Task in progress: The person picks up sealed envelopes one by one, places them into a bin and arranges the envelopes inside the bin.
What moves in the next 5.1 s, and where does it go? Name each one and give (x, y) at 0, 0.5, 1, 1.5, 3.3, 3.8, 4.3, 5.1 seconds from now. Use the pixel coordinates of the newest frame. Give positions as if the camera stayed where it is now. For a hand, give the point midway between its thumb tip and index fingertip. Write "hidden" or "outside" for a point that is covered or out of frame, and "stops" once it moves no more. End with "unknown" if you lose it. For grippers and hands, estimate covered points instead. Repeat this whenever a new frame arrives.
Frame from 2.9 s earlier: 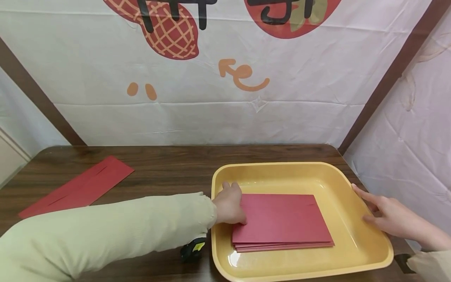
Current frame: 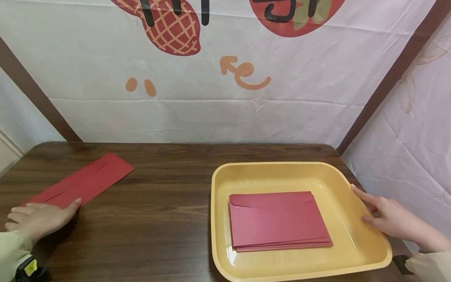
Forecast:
red envelope: hidden hidden (115, 195) (122, 201) hidden hidden (146, 174) (207, 189)

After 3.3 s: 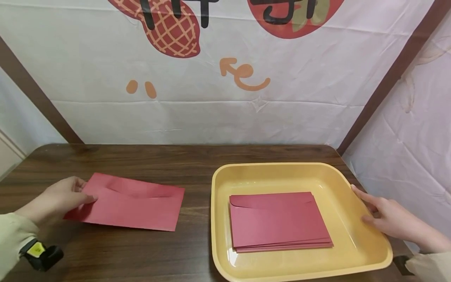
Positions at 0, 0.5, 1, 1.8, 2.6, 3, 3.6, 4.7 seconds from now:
red envelope: hidden hidden (146, 175) (207, 189) (265, 207) (273, 212) (278, 217) (278, 217)

